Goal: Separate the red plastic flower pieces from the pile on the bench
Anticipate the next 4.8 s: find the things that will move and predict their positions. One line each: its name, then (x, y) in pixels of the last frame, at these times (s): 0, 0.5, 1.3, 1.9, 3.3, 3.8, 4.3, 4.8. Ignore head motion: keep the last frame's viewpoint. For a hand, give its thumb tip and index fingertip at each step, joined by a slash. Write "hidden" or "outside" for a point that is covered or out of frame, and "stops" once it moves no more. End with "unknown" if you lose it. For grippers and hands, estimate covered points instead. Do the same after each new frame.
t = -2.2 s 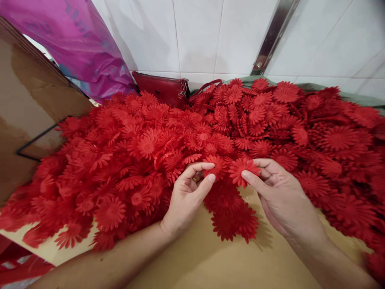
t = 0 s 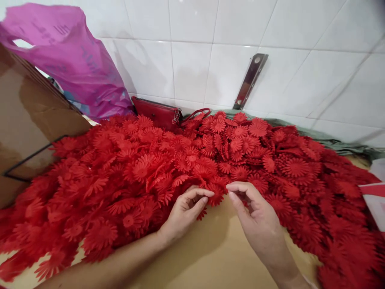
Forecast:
red plastic flower piece: (215, 193) (211, 191) (211, 194) (210, 186) hidden hidden hidden hidden
red plastic flower piece: hidden hidden (239, 196) (235, 203) hidden hidden hidden hidden
left hand: (210, 197)/(214, 196) (212, 198)/(207, 185) (204, 195)/(206, 202) (204, 206)/(212, 191) (208, 244)/(213, 215) (215, 211)/(220, 202) (214, 206)/(208, 192) (207, 202)/(205, 193)
right hand: (230, 193)/(227, 190) (214, 199)/(214, 198) (245, 193)/(244, 191) (235, 195)/(239, 194) (240, 199)/(226, 188) (251, 195)/(245, 191) (219, 204)/(217, 207) (249, 196)/(249, 197)

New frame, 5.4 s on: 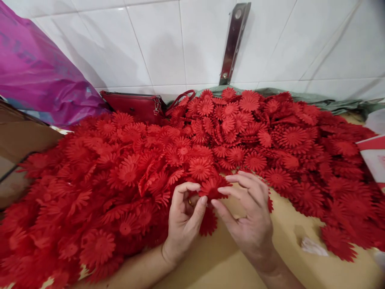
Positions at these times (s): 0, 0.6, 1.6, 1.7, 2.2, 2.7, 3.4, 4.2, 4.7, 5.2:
stack of red plastic flower pieces: (211, 188) (212, 190) (204, 181) (205, 182) (213, 187) (214, 190) (213, 191) (214, 191) (213, 189) (213, 194)
left hand: (202, 196)/(200, 189) (209, 199)/(204, 193) (194, 189)/(196, 182) (197, 190)/(196, 184) (214, 202)/(203, 188) (214, 201)/(205, 188) (208, 193)/(202, 188) (210, 196)/(203, 184) (210, 197)/(203, 186) (212, 196)/(212, 188)
right hand: (219, 196)/(222, 188) (221, 194)/(218, 197) unknown

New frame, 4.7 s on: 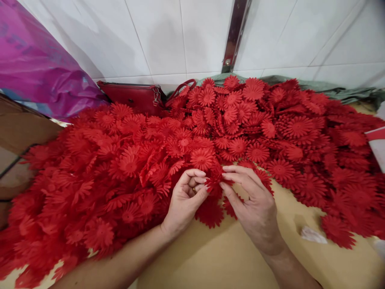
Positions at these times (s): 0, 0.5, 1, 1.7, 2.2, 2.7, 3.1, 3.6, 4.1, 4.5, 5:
stack of red plastic flower pieces: (214, 179) (214, 184) (219, 185) (235, 170) (228, 176) (217, 182) (206, 177) (208, 182) (199, 172) (208, 176) (216, 180)
left hand: (211, 187)/(204, 177) (214, 186)/(213, 178) (221, 196)/(218, 185) (204, 178)/(201, 176) (201, 179)/(206, 172) (209, 182)/(208, 183) (203, 178)/(198, 172) (201, 180)/(196, 167) (205, 203)/(207, 184) (206, 186)/(201, 170) (213, 190)/(213, 184)
right hand: (225, 181)/(220, 177) (224, 184)/(217, 179) (228, 183)/(222, 179) (240, 172)/(246, 172) (232, 173)/(238, 168) (220, 182)/(226, 178) (231, 175)/(228, 174) (232, 176)/(225, 171) (223, 182)/(221, 181) (236, 181)/(237, 169) (220, 185)/(223, 173)

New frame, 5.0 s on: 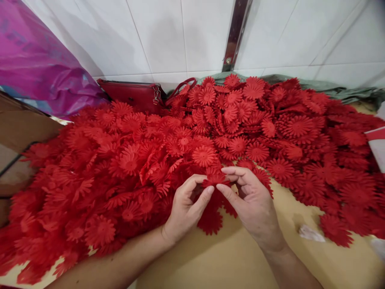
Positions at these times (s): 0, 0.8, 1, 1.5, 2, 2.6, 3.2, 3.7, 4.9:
stack of red plastic flower pieces: (215, 178) (215, 179) (212, 182) (200, 171) (207, 159) (226, 140) (250, 139) (257, 128) hidden
left hand: (213, 189)/(213, 183) (213, 183)/(207, 186) (210, 182)/(205, 188) (197, 173)/(196, 172) (214, 165)/(204, 172) (238, 141)/(222, 152) (243, 142)/(244, 150) (179, 163)/(171, 154) (209, 204)/(203, 208)
right hand: (219, 184)/(222, 171) (229, 178)/(226, 179) (244, 170)/(242, 169) (248, 170)/(234, 165) (230, 162)/(226, 153) (243, 143)/(243, 115) (261, 125)/(256, 125) (264, 138)/(267, 132) (240, 190)/(241, 176)

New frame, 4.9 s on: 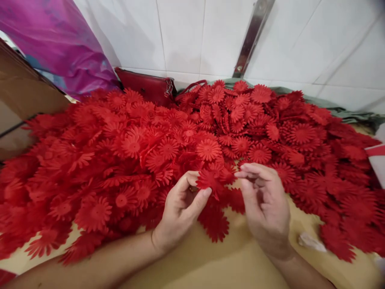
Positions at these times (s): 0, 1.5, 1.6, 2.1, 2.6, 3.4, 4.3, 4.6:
stack of red plastic flower pieces: (211, 181) (220, 183) (215, 188) (211, 187) (217, 186) (224, 187) (211, 193) (216, 190)
red plastic flower piece: hidden (242, 172) (249, 168) (248, 184) (243, 171) hidden hidden hidden
left hand: (209, 189)/(202, 194) (219, 189)/(212, 196) (221, 191)/(212, 198) (218, 188)/(208, 194) (214, 186)/(205, 196) (226, 212)/(217, 191) (219, 189)/(213, 190) (226, 199)/(219, 189)
right hand: (242, 182)/(244, 167) (249, 169)/(247, 173) (253, 167)/(253, 172) (231, 187)/(227, 180) (245, 171)/(246, 174) (228, 189)/(230, 179) (217, 196)/(224, 179) (226, 187)/(225, 188)

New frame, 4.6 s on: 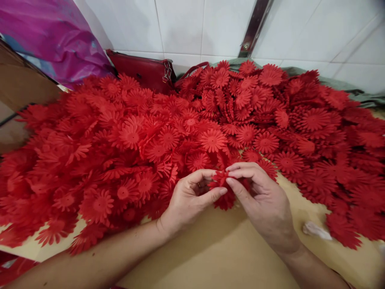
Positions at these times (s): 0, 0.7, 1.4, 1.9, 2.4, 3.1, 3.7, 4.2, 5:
stack of red plastic flower pieces: (220, 181) (208, 171) (216, 175) (219, 177) (217, 171) hidden hidden hidden hidden
red plastic flower piece: hidden hidden hidden hidden (252, 162) (235, 176) (222, 176) (222, 173) (226, 183)
left hand: (230, 189)/(223, 179) (210, 172)/(203, 169) (218, 177)/(206, 164) (225, 184)/(215, 172) (217, 177)/(210, 167) (225, 186)/(222, 172) (223, 181)/(220, 184) (217, 177)/(208, 159) (223, 182)/(212, 173)
right hand: (230, 178)/(229, 179) (235, 171)/(243, 161) (229, 183)/(230, 174) (229, 180)/(227, 181) (250, 165)/(256, 162) (228, 178)/(236, 169) (226, 181)/(229, 172) (237, 182)/(237, 174) (256, 164)/(254, 163)

